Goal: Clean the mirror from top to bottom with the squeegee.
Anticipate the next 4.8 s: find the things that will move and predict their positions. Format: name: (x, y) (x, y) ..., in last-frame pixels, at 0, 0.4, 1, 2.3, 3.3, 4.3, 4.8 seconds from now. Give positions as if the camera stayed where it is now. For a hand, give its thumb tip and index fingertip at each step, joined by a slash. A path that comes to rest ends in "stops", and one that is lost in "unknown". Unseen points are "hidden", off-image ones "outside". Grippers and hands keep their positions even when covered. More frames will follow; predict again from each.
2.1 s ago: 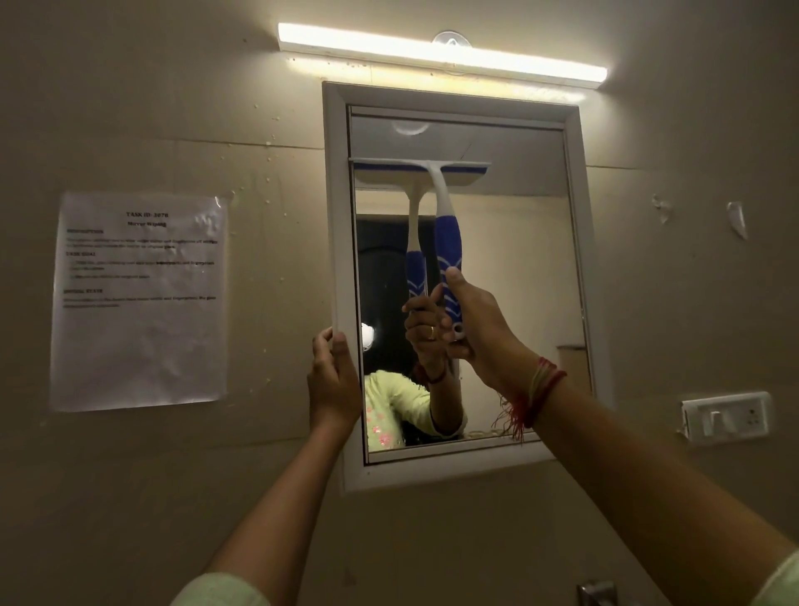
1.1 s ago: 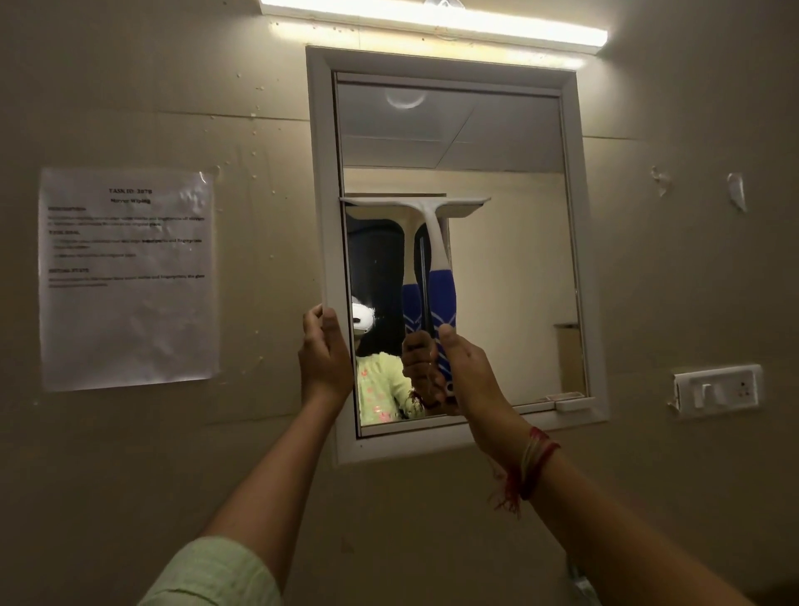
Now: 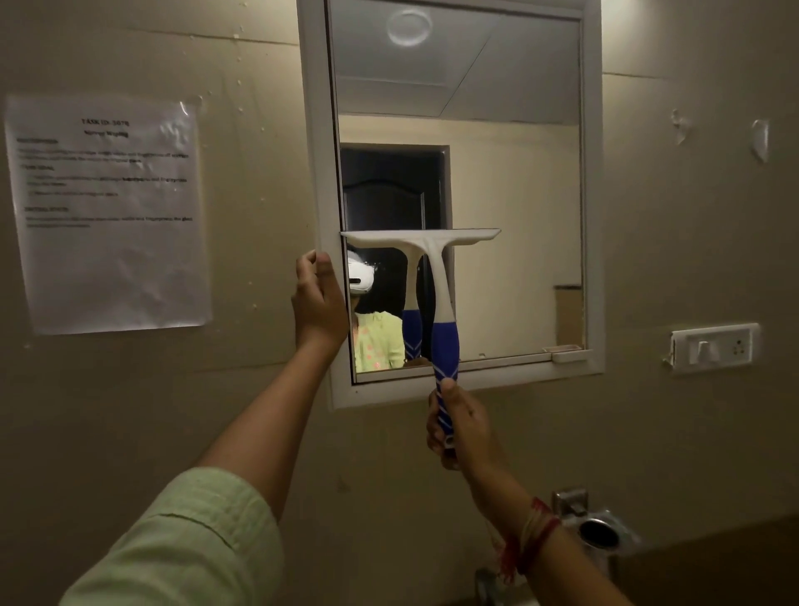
blue and white squeegee: (443, 312) (444, 356) (448, 429) (540, 201) (504, 55) (519, 158) (524, 226)
right hand: (439, 379)/(426, 411) (440, 425)/(428, 460) (441, 485)/(439, 531) (537, 267)/(512, 305) (512, 110)/(488, 153) (527, 214)/(506, 250) (529, 279)/(515, 321)

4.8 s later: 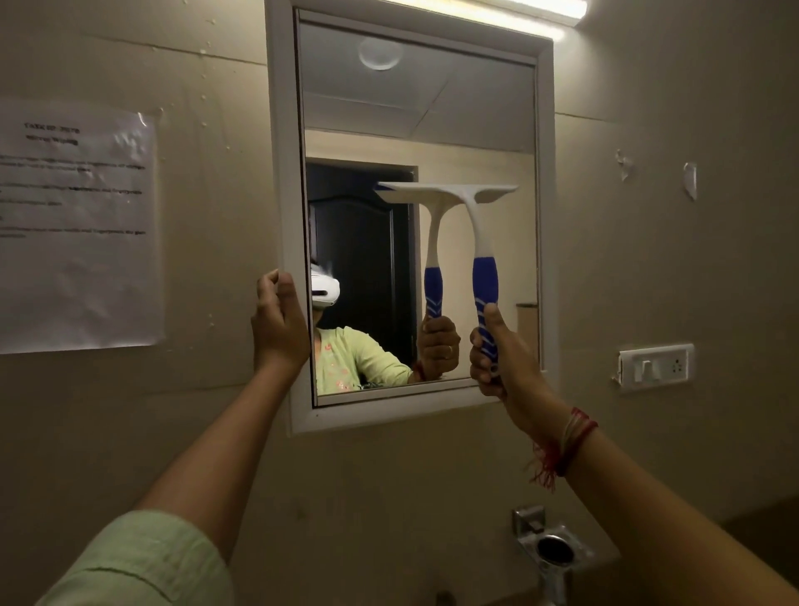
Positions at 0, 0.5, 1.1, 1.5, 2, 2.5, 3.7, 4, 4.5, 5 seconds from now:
blue and white squeegee: (483, 254) (488, 319) (489, 409) (493, 446) (520, 356) (528, 128) (519, 172) (520, 215) (524, 286) (524, 344)
right hand: (488, 304)/(475, 345) (492, 376)/(480, 417) (491, 471)/(480, 515) (497, 513)/(486, 563) (524, 416)/(508, 462) (534, 181)/(515, 226) (527, 218)/(516, 263) (527, 258)/(519, 303) (531, 330)/(524, 375) (530, 389)/(522, 435)

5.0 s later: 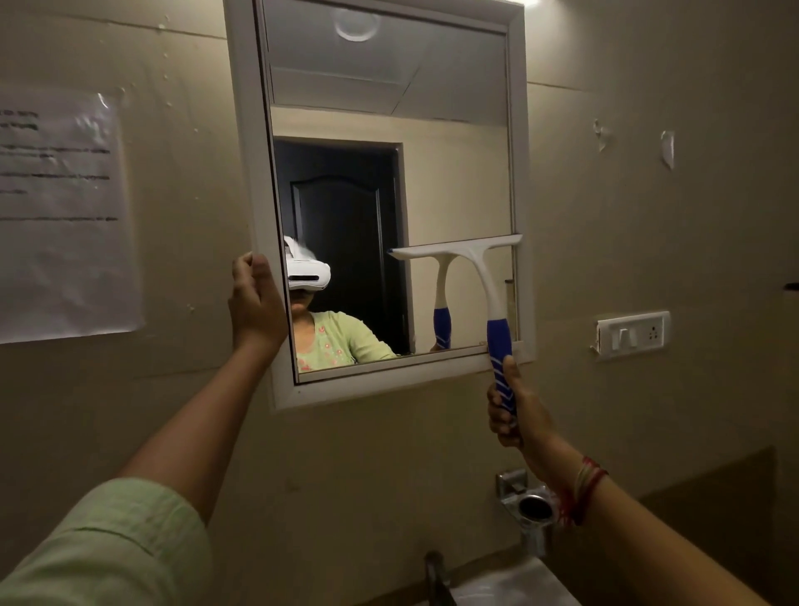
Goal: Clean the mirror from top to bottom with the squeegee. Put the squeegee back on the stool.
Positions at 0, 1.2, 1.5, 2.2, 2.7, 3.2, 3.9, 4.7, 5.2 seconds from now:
blue and white squeegee: (497, 315) (499, 407) (499, 405) (503, 424) (508, 423) (505, 425) (490, 528) outside outside
left hand: (255, 259)/(260, 261) (256, 266)/(263, 272) (254, 257)/(263, 265) (254, 258)/(261, 265) (252, 259)/(259, 266) (252, 259)/(260, 267) (235, 440)/(225, 424) outside outside
right hand: (503, 358)/(495, 401) (509, 451)/(501, 500) (509, 451)/(501, 500) (514, 473)/(509, 523) (522, 472)/(520, 524) (524, 479)/(520, 529) (557, 574)/outside outside outside

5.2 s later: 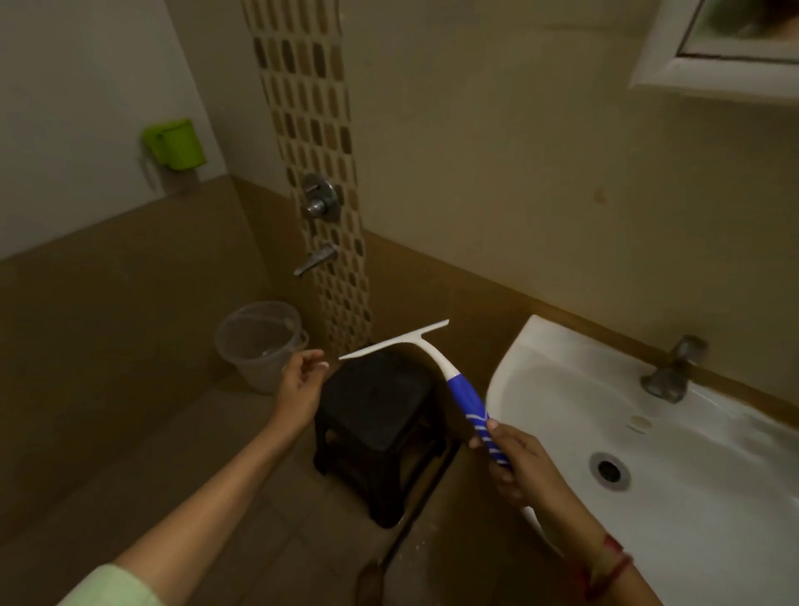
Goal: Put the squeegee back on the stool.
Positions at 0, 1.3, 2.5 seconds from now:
blue and white squeegee: (448, 371) (375, 352) (369, 377)
left hand: (322, 365)/(323, 355) (330, 379)/(329, 373) (330, 389)/(331, 382)
right hand: (488, 421)/(469, 449) (381, 374)/(376, 378) (377, 405)/(377, 405)

